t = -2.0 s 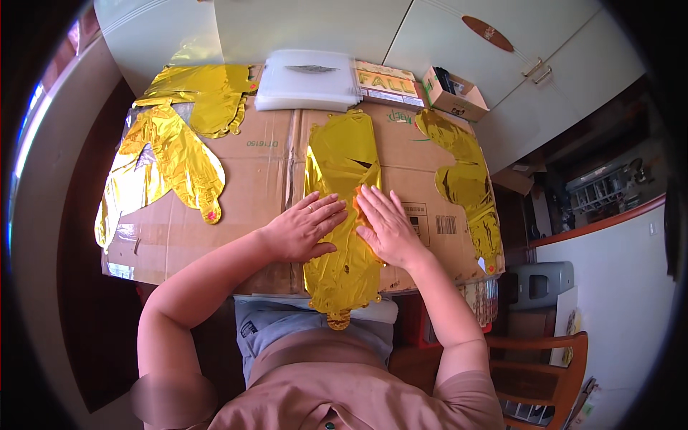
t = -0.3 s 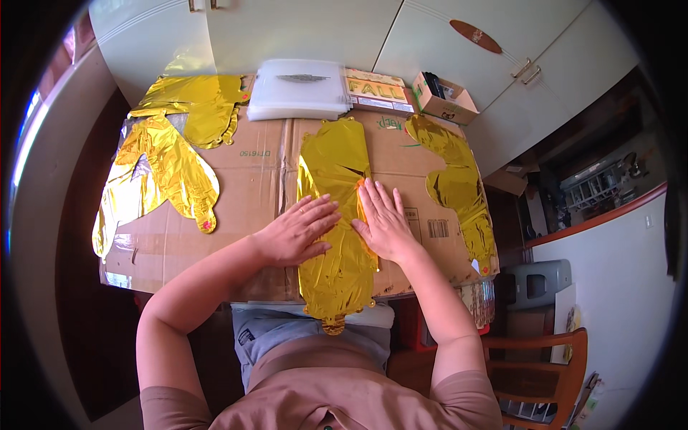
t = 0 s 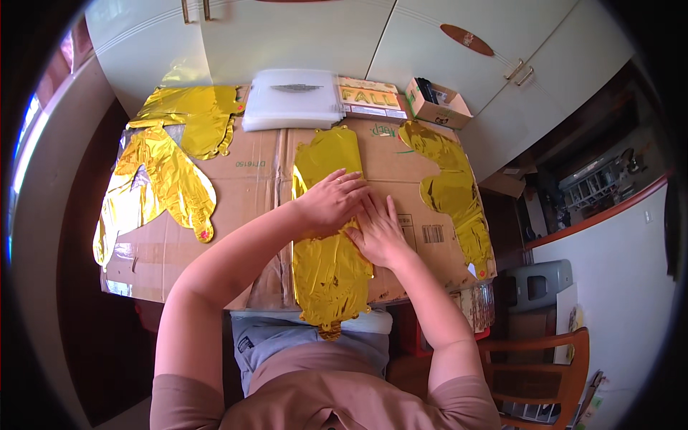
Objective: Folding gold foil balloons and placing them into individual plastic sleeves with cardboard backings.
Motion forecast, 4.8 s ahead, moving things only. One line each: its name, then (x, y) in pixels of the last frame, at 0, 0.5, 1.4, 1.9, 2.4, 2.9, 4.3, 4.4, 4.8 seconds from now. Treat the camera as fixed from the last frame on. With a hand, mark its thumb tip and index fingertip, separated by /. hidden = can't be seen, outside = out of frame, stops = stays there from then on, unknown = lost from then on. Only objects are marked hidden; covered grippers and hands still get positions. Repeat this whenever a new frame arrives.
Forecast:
gold foil balloon: (331, 234) (328, 226) (328, 219) (330, 227) stops
left hand: (357, 210)/(367, 187) (360, 191)/(363, 174) (352, 152)/(360, 138) (357, 199)/(362, 182) (355, 196)/(362, 183) (356, 198)/(363, 183) (358, 159)/(360, 156) (356, 151)/(360, 148) (347, 160)/(355, 152)
right hand: (348, 230)/(358, 196) (346, 230)/(356, 195) (344, 231)/(355, 196) (346, 230)/(358, 197) (350, 245)/(360, 207) (359, 276)/(367, 240) (347, 237)/(358, 206) stops

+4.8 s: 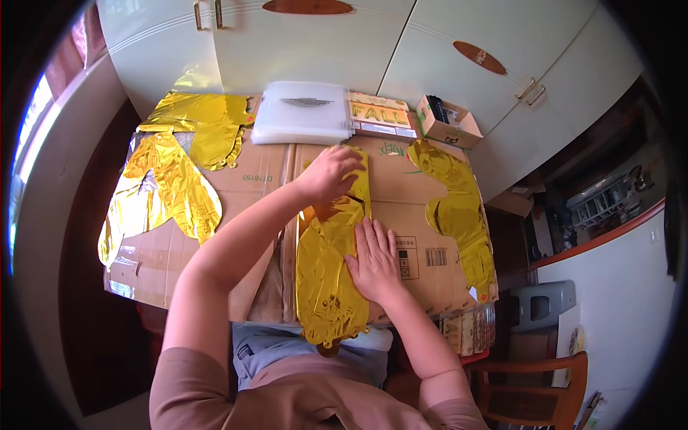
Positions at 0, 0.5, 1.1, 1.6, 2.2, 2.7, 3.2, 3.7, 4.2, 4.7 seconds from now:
gold foil balloon: (332, 245) (331, 249) (333, 256) (336, 261) (336, 263) (334, 263) (334, 264) (330, 263) (332, 256) (332, 252)
left hand: (352, 178)/(361, 170) (305, 303)/(317, 289) (297, 329)/(320, 305) (294, 312)/(306, 302) (296, 311)/(307, 302) (295, 315)/(307, 302) (299, 314)/(310, 265) (293, 324)/(309, 301) (298, 314)/(304, 305) (305, 305)/(294, 304)
right hand: (348, 256)/(361, 224) (353, 248)/(364, 220) (367, 334)/(361, 294) (370, 318)/(360, 301) (366, 311)/(359, 303) (370, 310)/(360, 303) (371, 310)/(361, 304) (373, 310)/(361, 305) (372, 310)/(360, 303) (364, 303)/(362, 297)

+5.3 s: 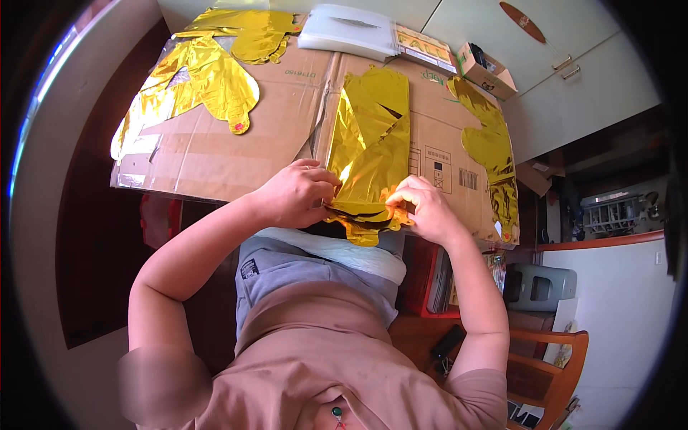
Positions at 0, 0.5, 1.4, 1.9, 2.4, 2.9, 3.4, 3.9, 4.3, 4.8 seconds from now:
left hand: (325, 212)/(325, 200) (323, 212)/(330, 201) (328, 196)/(320, 194) (327, 198)/(315, 195) (348, 236)/(367, 185) unknown
right hand: (399, 213)/(393, 204) (401, 218)/(393, 210) (387, 203)/(410, 209) (385, 204)/(405, 209) (385, 206)/(400, 211) (405, 197)/(416, 179) (362, 198)/(375, 164) (365, 205)/(380, 168) (369, 251)/(382, 195) (391, 230)/(389, 223)

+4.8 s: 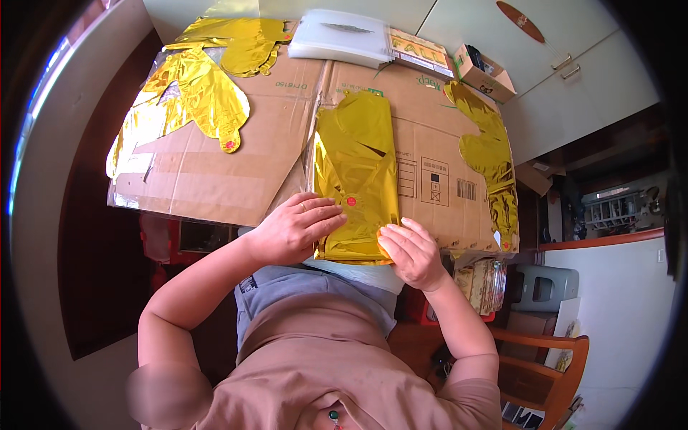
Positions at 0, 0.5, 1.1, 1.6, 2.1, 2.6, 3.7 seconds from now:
left hand: (325, 238)/(340, 223) (320, 244)/(336, 229) (320, 240)/(338, 227) (336, 217)/(327, 214) (332, 209)/(326, 204) (315, 220)/(312, 197) (353, 245)/(355, 188)
right hand: (387, 247)/(384, 240) (391, 254)/(381, 235) (386, 245)/(385, 235) (391, 219)/(390, 210) (389, 212)/(391, 215) (386, 217)/(396, 224) (384, 220)/(393, 220)

